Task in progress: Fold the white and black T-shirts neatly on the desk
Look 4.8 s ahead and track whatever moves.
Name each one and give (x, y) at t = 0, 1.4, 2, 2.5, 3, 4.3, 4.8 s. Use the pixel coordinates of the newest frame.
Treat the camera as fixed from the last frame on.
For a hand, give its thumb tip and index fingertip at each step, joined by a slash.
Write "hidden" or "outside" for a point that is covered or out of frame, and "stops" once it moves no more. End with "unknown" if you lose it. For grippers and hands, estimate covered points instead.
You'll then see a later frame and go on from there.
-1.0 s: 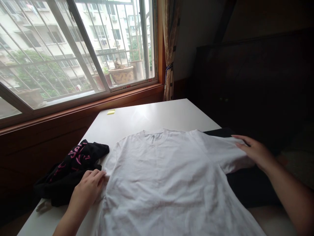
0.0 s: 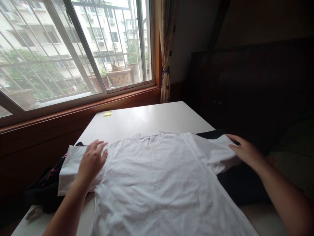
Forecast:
white T-shirt: hidden (150, 184) (151, 178) stops
left hand: (106, 150)/(107, 144) (135, 146)/(131, 139) (130, 147)/(127, 139) (132, 148)/(130, 141) (131, 148)/(130, 141) (130, 148)/(127, 141) (124, 149)/(120, 142)

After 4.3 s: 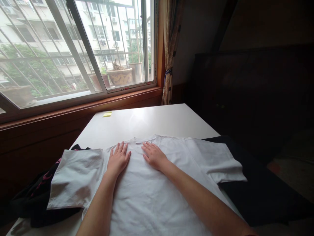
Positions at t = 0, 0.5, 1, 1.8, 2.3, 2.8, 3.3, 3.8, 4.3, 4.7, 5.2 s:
white T-shirt: (152, 186) (151, 187) (150, 189) (149, 190) (149, 190) (152, 190) (152, 190) stops
left hand: (130, 153)/(127, 144) (124, 154)/(120, 146) (124, 154)/(120, 146) unknown
right hand: (143, 155)/(141, 147) (143, 156)/(141, 147) (157, 160)/(154, 149) (158, 149)/(158, 140) (181, 142)/(180, 134) (223, 156)/(232, 150) (220, 153)/(219, 143) (193, 163)/(176, 150) (211, 186)/(204, 177) (212, 181)/(207, 181) (216, 181)/(215, 184)

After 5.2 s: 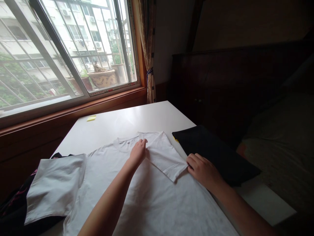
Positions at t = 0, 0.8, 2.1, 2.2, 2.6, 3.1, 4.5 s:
left hand: (145, 148)/(148, 143) (170, 142)/(169, 135) (163, 139)/(164, 131) (160, 143)/(161, 136) (144, 162)/(149, 153) (144, 160)/(149, 151) unknown
right hand: (191, 164)/(189, 166) (190, 168)/(189, 172) (173, 171)/(173, 155) (173, 170)/(173, 155) (154, 160)/(154, 147) (156, 148)/(160, 138) (159, 156)/(160, 145)

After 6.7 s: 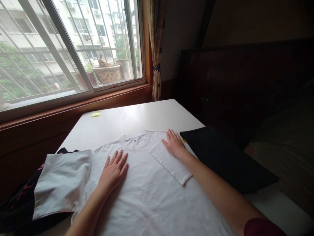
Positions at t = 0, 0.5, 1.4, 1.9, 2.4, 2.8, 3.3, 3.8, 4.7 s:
left hand: (126, 165)/(127, 154) (122, 162)/(120, 152) (117, 161)/(114, 152) unknown
right hand: (163, 140)/(166, 132) (162, 159)/(163, 146) (162, 158)/(162, 146) unknown

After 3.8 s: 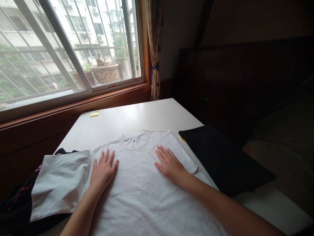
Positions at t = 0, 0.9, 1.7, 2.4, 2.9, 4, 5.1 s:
right hand: (156, 163)/(155, 151) (169, 158)/(168, 147) (173, 158)/(171, 147) (167, 153)/(165, 143) (154, 140)/(155, 132) (160, 137)/(160, 134) (160, 135)/(159, 130)

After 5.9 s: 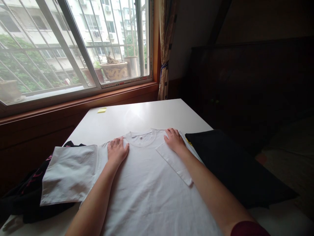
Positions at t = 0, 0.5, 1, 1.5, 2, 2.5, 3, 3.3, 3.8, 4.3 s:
left hand: (127, 144)/(123, 137) (127, 144)/(125, 138) (127, 145)/(127, 135) (128, 145)/(127, 136) (128, 145)/(126, 138) (118, 151)/(116, 143) (112, 166)/(112, 156) (66, 175)/(63, 161) (58, 170)/(50, 159) (109, 173)/(113, 159)

